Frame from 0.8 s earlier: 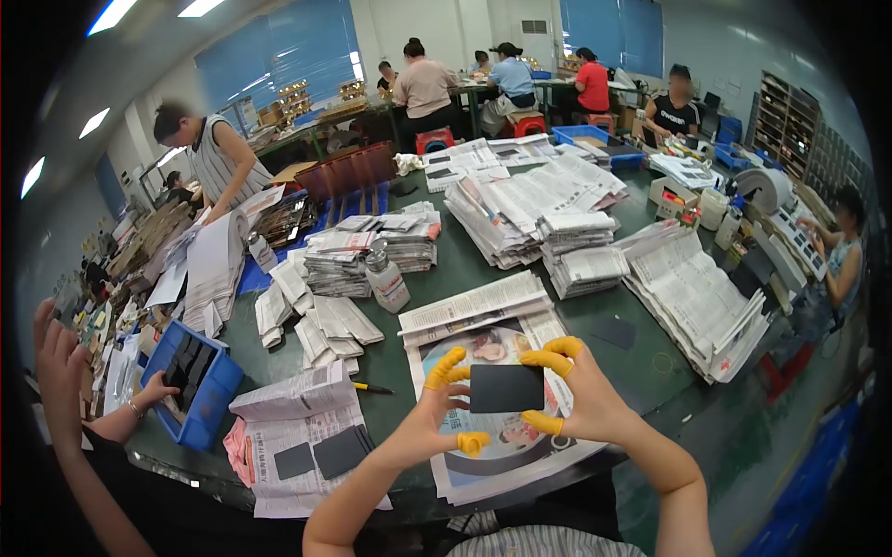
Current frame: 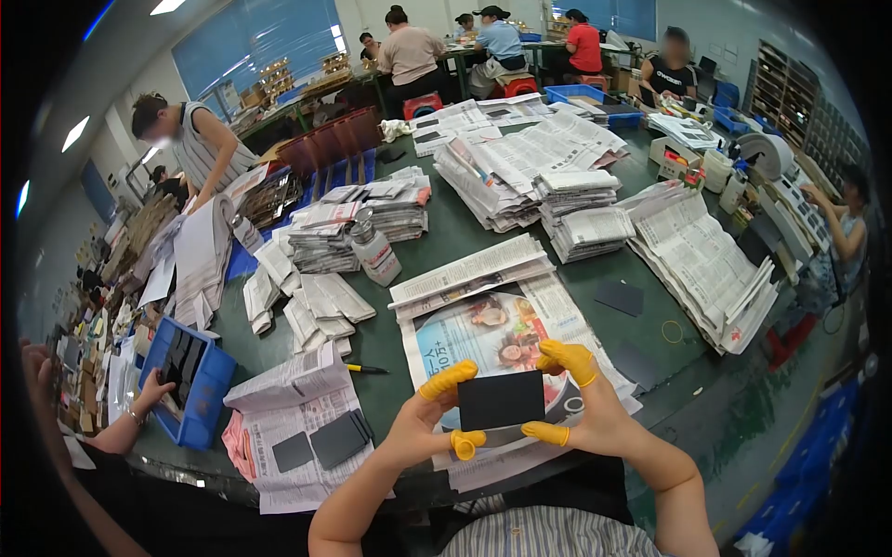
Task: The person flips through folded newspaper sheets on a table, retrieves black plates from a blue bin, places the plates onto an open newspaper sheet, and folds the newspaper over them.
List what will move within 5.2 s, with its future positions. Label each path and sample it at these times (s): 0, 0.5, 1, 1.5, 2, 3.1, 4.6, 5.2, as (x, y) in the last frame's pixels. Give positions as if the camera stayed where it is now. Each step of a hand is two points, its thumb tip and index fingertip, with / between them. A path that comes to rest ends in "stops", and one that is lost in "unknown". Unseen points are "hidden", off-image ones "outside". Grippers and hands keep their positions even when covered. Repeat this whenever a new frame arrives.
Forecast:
black rectangular plate: (500, 400) (498, 397) (500, 400) (557, 389) (555, 392) (343, 434) (342, 444) (342, 444)
black rectangular plate: (291, 453) (291, 453) (291, 453) (291, 453) (291, 453) (291, 453) (284, 465) (272, 471)
black rectangular plate: hidden hidden (268, 421) (268, 421) (268, 421) (268, 421) (281, 446) (274, 463)
left hand: (477, 442)/(468, 369) (476, 440)/(464, 373) (480, 438)/(468, 367) (485, 441)/(472, 364) (485, 439)/(472, 365) (500, 464)/(505, 454) (501, 456)/(498, 448) (500, 461)/(507, 450)
right hand: (531, 431)/(543, 349) (531, 429)/(518, 409) (528, 435)/(525, 376) (533, 437)/(519, 377) (525, 434)/(525, 369) (354, 454)/(327, 417) (295, 469)/(282, 442) (286, 470)/(274, 461)

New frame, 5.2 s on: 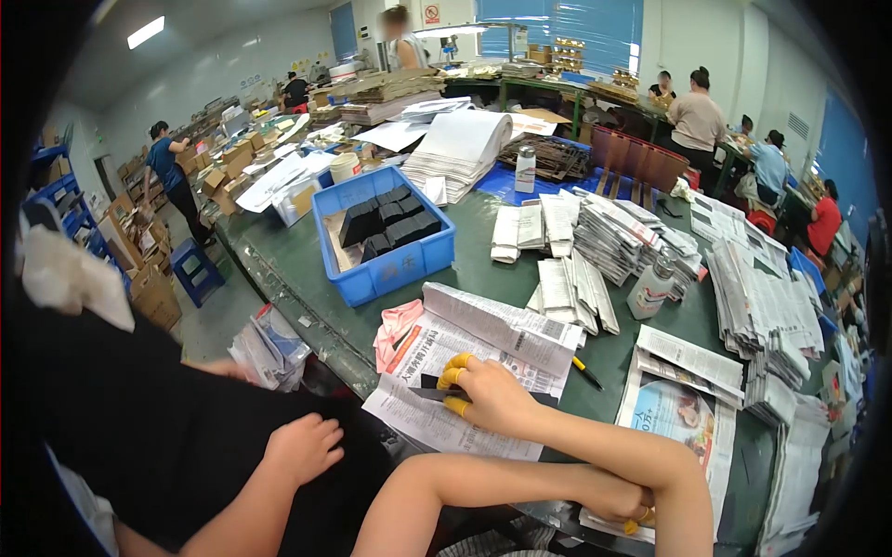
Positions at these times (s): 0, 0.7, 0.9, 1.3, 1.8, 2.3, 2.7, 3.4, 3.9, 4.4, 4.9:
black rectangular plate: (438, 391) (514, 389) (509, 404) (650, 420) (765, 450) (759, 461) (760, 464) (752, 464) stops
newspaper sheet with colorful advertisement: (672, 434) (672, 434) (672, 434) (672, 434) (672, 434) (672, 434) (672, 434) (672, 434) (673, 455) (722, 469) (824, 466)
left hand: (631, 520)/(636, 514) (636, 511)/(636, 505) (638, 513)/(637, 506) (629, 515)/(639, 508) (629, 517)/(646, 507) (642, 516)/(670, 513) (637, 551)/(679, 537) (622, 537)/(649, 519) (624, 541)/(643, 531) (652, 548)/(683, 514) (656, 552)/(677, 542)
right hand: (454, 402)/(449, 385) (529, 398)/(526, 383) (532, 420)/(528, 408) (654, 434)/(658, 403) (769, 455)/(779, 440) (768, 465)/(776, 450) (777, 459)/(786, 444) (736, 502)/(748, 478) (708, 538)/(714, 521) (789, 496)/(793, 487) unknown

